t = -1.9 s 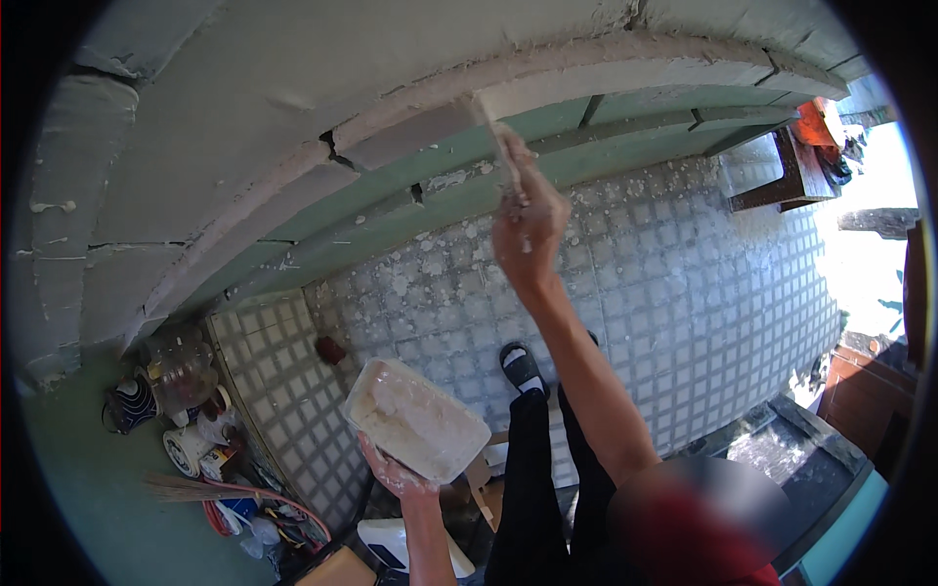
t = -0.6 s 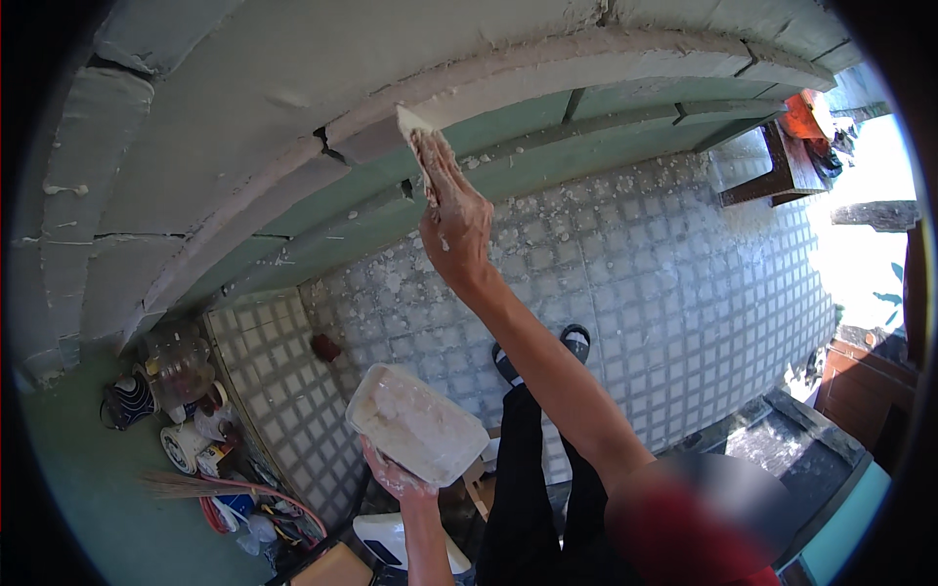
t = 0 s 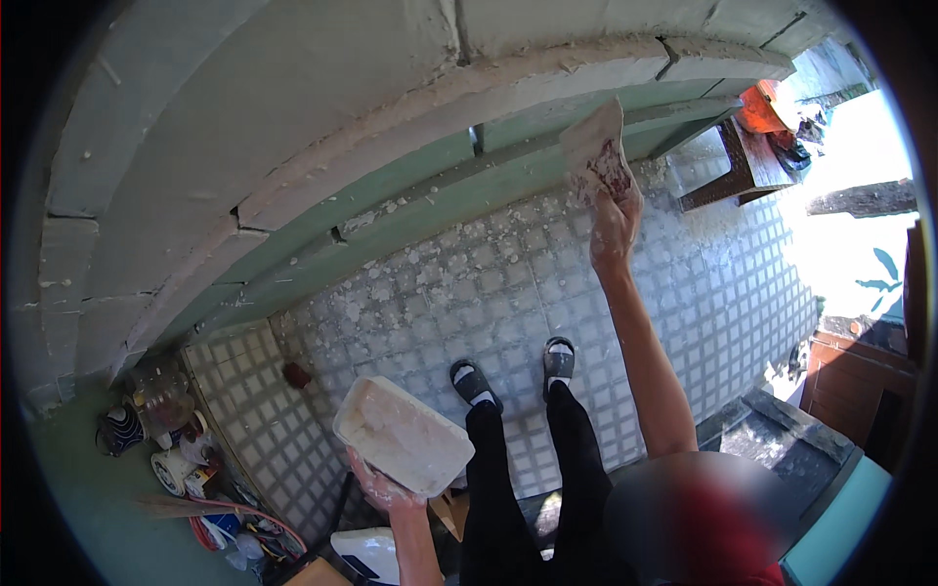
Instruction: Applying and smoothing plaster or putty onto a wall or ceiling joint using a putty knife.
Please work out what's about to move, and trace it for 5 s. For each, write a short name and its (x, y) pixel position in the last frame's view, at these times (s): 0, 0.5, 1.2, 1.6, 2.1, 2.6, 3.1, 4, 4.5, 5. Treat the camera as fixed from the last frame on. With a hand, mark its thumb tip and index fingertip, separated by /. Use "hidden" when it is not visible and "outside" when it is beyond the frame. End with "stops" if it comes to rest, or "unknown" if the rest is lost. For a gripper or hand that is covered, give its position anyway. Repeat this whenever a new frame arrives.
plaster-coated putty knife: (596, 144) (545, 86) (543, 121) (542, 103) (552, 125) (614, 122) (526, 102) (592, 105) (591, 118) (575, 119)
rectangular plastic plaster tub: (403, 437) (459, 421) (446, 424) (451, 426) (448, 429) (446, 432) (451, 430) (460, 428) (446, 439) (440, 446)
left hand: (347, 454)/(359, 420) (406, 440)/(414, 412) (394, 444)/(402, 415) (398, 447)/(402, 417) unknown
right hand: (589, 192)/(587, 159) (523, 119)/(530, 90) (535, 148)/(534, 122) (527, 132)/(530, 103) (557, 162)/(565, 133) (590, 146)/(614, 120) (496, 125)/(528, 98) (585, 129)/(590, 108) (581, 142)/(592, 107) (572, 156)/(586, 113)

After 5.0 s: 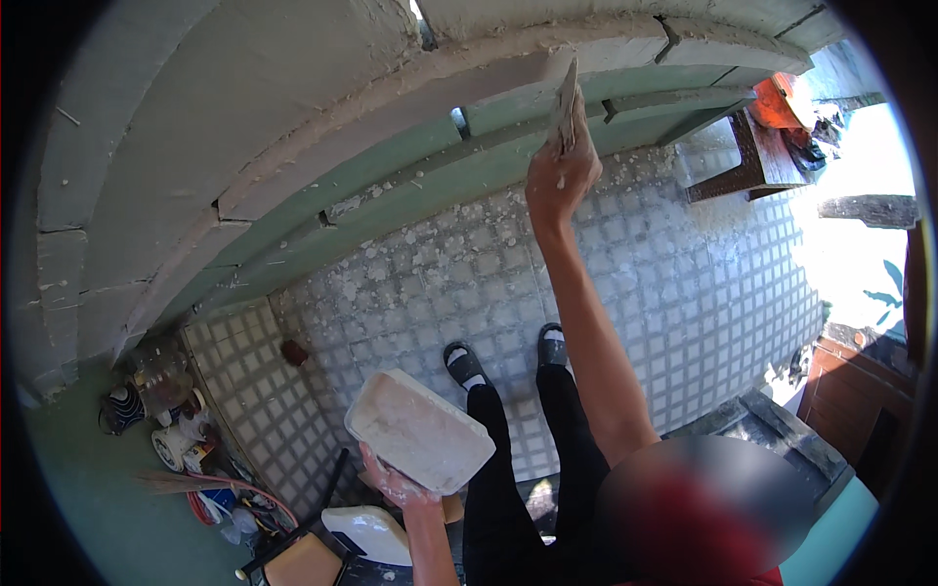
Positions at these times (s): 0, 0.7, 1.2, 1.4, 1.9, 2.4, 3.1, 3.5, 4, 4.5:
plaster-coated putty knife: (567, 100) (537, 98) (589, 78) (551, 99) (641, 88) (620, 52) (647, 78) (654, 90) (651, 95) (643, 93)
rectangular plastic plaster tub: (419, 432) (429, 439) (445, 439) (448, 440) (463, 435) (454, 425) (452, 424) (449, 428) (453, 422) (459, 427)
left hand: (361, 448)/(377, 417) (370, 456)/(382, 422) (386, 458)/(397, 422) (388, 458)/(397, 420) (403, 453)/(414, 411) (395, 440)/(405, 404) (391, 443)/(399, 402) (388, 444)/(396, 403) (392, 437)/(401, 399) (398, 466)/(404, 411)
right hand: (563, 139)/(579, 93) (546, 135)/(548, 88) (592, 123)/(588, 79) (578, 145)/(564, 92) (633, 119)/(644, 76) (601, 84)/(609, 45) (642, 112)/(652, 76) (636, 116)/(649, 79) (639, 117)/(653, 80) (631, 132)/(657, 92)

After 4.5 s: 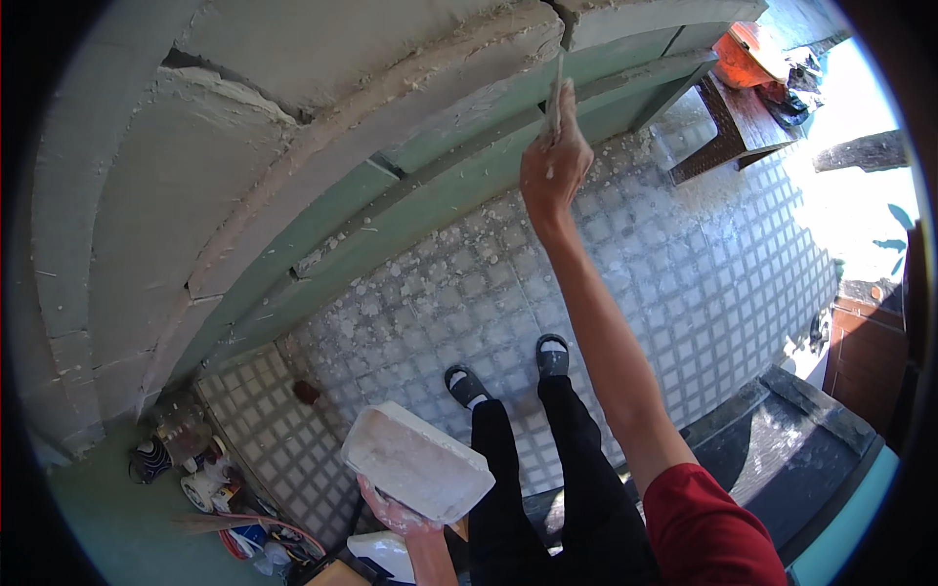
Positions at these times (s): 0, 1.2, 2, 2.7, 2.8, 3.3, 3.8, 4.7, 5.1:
plaster-coated putty knife: (557, 91) (460, 108) (442, 119) (502, 65) (471, 134) (825, 469) hidden hidden hidden
rectangular plastic plaster tub: (418, 463) (424, 461) (422, 481) (415, 507) (412, 515) (418, 547) outside outside outside
left hand: (363, 500)/(366, 451) (362, 484)/(370, 449) (362, 504)/(372, 465) (356, 525)/(372, 489) (349, 534)/(365, 495) (313, 561)/(337, 512) outside outside/(652, 532) outside/(647, 542)
right hand: (554, 138)/(572, 86) (480, 151)/(471, 98) (489, 166)/(462, 104) (525, 124)/(505, 67) (526, 173)/(496, 116) (797, 556)/(801, 469) unknown

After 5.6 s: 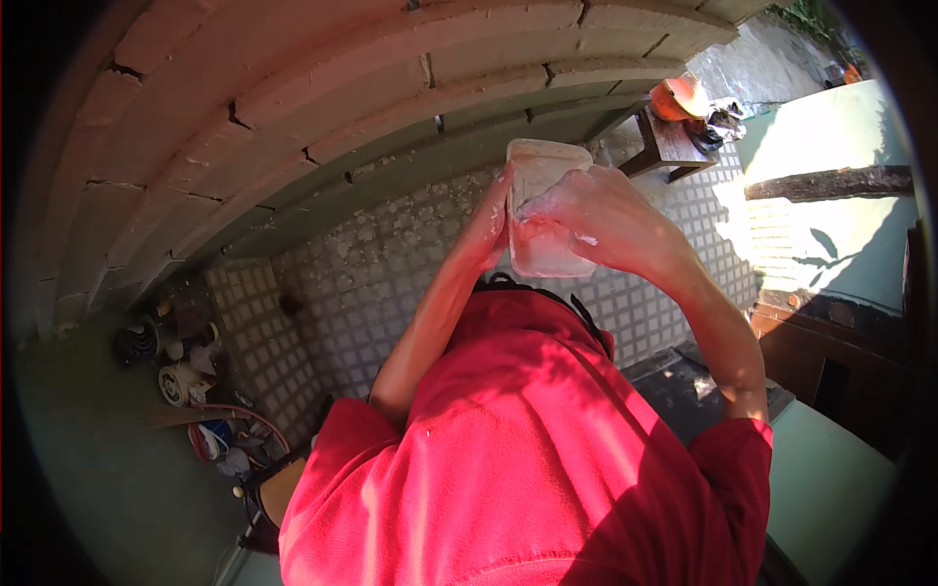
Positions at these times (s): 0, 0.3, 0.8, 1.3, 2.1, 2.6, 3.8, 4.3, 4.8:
plaster-coated putty knife: (536, 220) (533, 242) (545, 192) (557, 222) (648, 184) (654, 157) (570, 83) (552, 98) (617, 90)
rectangular plastic plaster tub: (551, 208) (552, 214) (552, 212) (537, 195) (604, 162) (604, 143) (519, 229) stops
left hand: (512, 163)/(546, 171) (512, 169)/(545, 176) (501, 167)/(534, 168) (493, 158)/(523, 154) (568, 144)/(586, 138) (570, 131)/(578, 125) (494, 229)/(489, 230) stops
right hand: (562, 228)/(552, 222) (553, 257)/(551, 248) (554, 191)/(532, 163) (557, 200)/(547, 184) (675, 182)/(648, 149) (678, 158)/(661, 131) (555, 95)/(564, 84) (558, 125)/(557, 109) (605, 103)/(612, 93)

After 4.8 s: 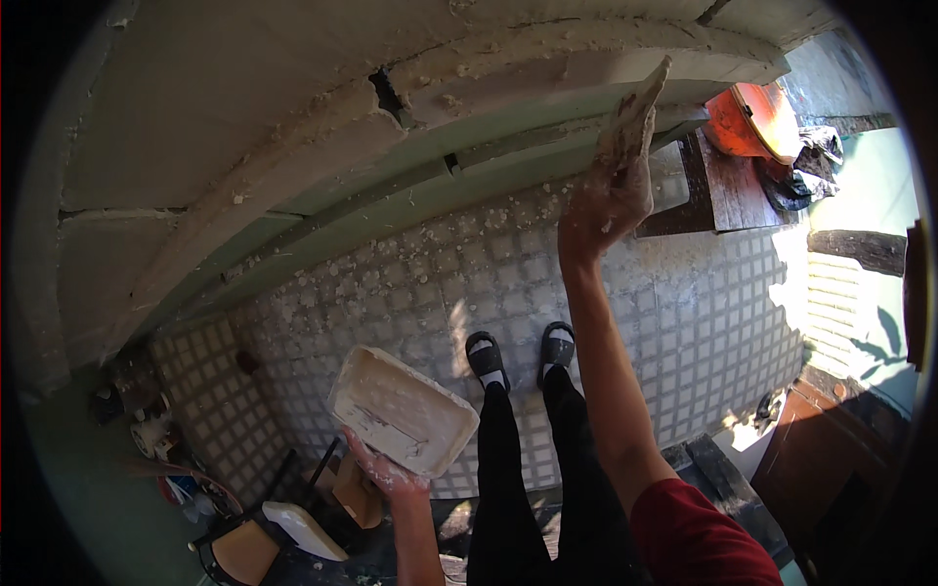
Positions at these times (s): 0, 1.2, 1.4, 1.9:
plaster-coated putty knife: (638, 110) (586, 100) (463, 134) (578, 103)
rectangular plastic plaster tub: (403, 412) (408, 429) (403, 429) (398, 433)
left hand: (343, 436)/(359, 405) (349, 450)/(360, 416) (345, 451)/(356, 420) (339, 454)/(353, 423)
right hand: (603, 146)/(624, 117) (584, 156)/(586, 114) (487, 197)/(467, 151) (577, 152)/(581, 114)

